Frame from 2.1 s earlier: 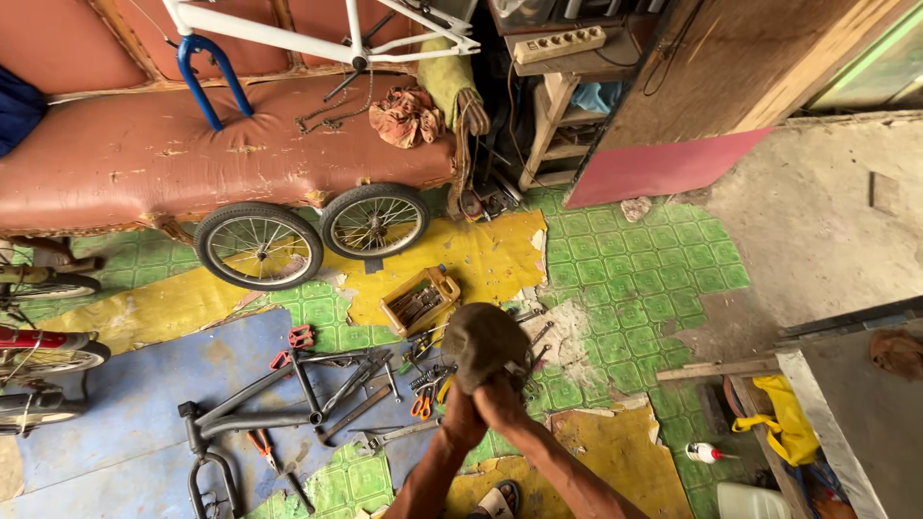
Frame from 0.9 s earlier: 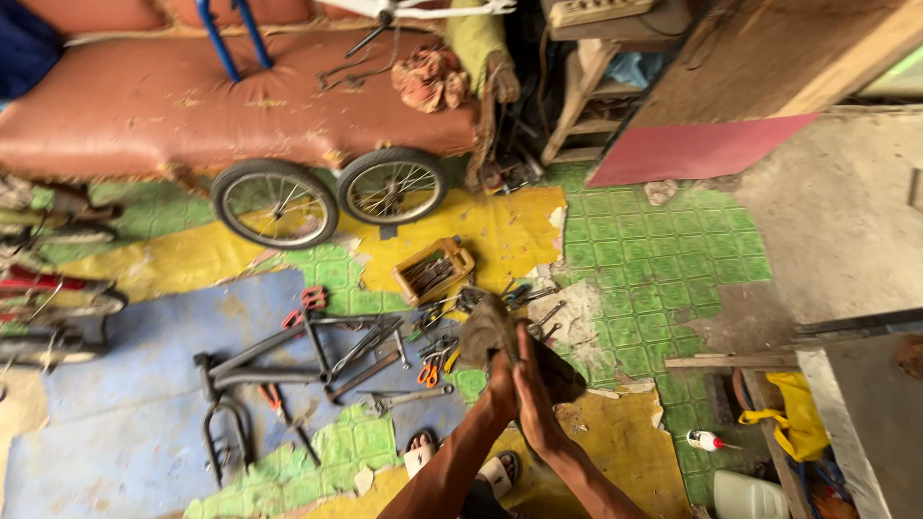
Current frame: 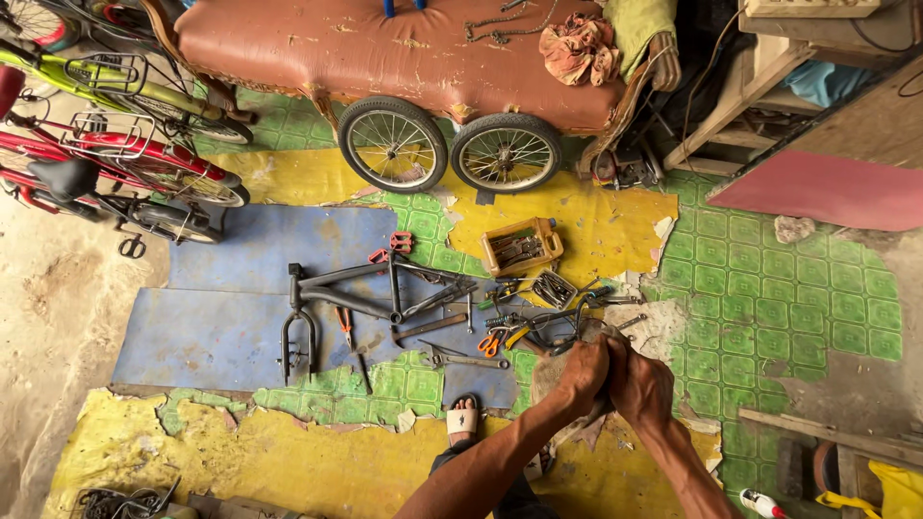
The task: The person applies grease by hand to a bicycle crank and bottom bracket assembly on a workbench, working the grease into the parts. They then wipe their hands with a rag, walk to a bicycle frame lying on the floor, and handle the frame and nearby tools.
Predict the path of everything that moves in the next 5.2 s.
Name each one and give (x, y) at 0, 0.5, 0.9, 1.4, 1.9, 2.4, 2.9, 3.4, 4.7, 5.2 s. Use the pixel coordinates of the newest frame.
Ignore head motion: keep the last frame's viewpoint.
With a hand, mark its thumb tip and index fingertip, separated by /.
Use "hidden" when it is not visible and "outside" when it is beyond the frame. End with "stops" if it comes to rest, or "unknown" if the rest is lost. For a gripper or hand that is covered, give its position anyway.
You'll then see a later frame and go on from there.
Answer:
dirty olive-brown rag: (565, 375) (590, 342) (578, 313) (550, 324) (561, 338) (539, 335) (472, 339) (395, 359) (284, 388) (341, 386)
left hand: (610, 328)/(615, 358) (612, 319)/(612, 320) (580, 304)/(593, 315) (528, 297)/(543, 316) (559, 313)/(573, 329) (530, 311)/(553, 321) (457, 302)/(480, 314) (385, 326)/(394, 332) (306, 386)/(304, 389) (363, 394)/(355, 395)
right hand: (620, 345)/(610, 355) (633, 318)/(620, 333) (585, 345)/(571, 348) (553, 364)/(549, 353) (567, 345)/(569, 326) (544, 359)/(535, 331) (524, 372)/(516, 349) (597, 381)/(593, 364) (466, 369)/(464, 360) (440, 349)/(440, 342)

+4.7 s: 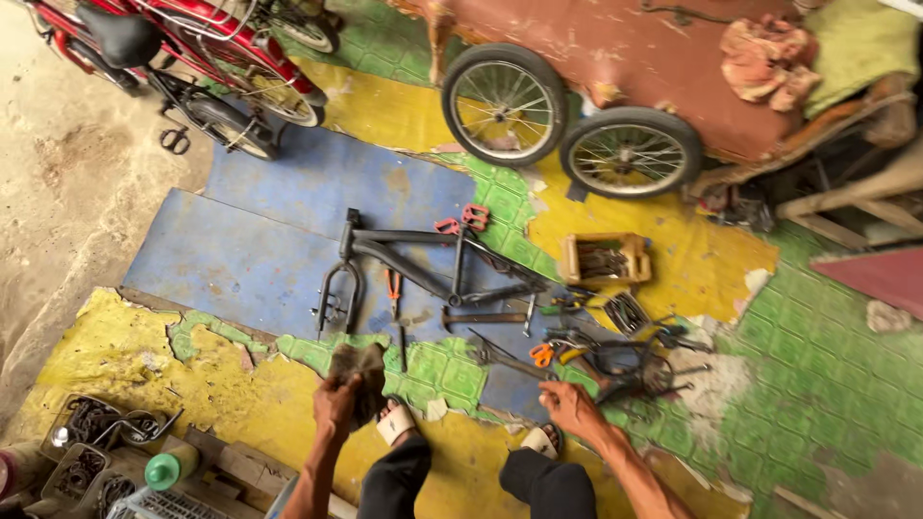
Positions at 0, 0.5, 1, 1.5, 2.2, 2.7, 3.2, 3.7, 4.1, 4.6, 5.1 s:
dirty olive-brown rag: (358, 378) (393, 363) (422, 356) stops
black bicycle frame with fork: (424, 275) (424, 275) (424, 275) (419, 277) (410, 275) (414, 271) (419, 251) (417, 255) (417, 255) (425, 240) (425, 233)
left hand: (363, 365)/(356, 364) (405, 376)/(394, 373) (426, 343)/(413, 332) (421, 269)/(421, 275) (401, 245)/(416, 247) (412, 246)/(424, 246) (459, 265)/(457, 262) (459, 262)/(457, 267) (461, 269)/(457, 272) (472, 279)/(459, 263) (479, 273)/(465, 248)
right hand: (541, 392)/(537, 379) (499, 350)/(498, 341) (499, 314)/(493, 289) (493, 297)/(492, 292) (483, 282)/(488, 273) (493, 272)/(493, 267) (497, 255)/(505, 249) (497, 259)/(503, 252) (497, 260)/(499, 251) (505, 240)/(506, 231) (513, 234)/(512, 226)

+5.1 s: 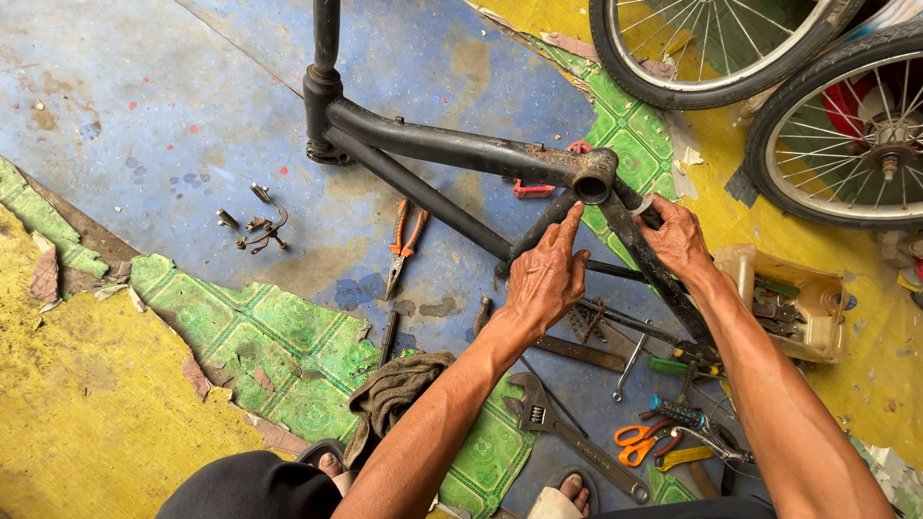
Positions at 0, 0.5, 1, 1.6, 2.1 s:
black bicycle frame with fork: (498, 156) (488, 162) (475, 171) (477, 175) (481, 175)
left hand: (581, 256)/(575, 199) (582, 254)/(582, 198) (577, 250)/(570, 209) (557, 220)/(562, 211) (537, 212)/(551, 219)
right hand: (629, 218)/(631, 205) (621, 224)/(621, 210) (601, 233)/(604, 223) (596, 240)/(603, 224) (609, 215)/(591, 182)

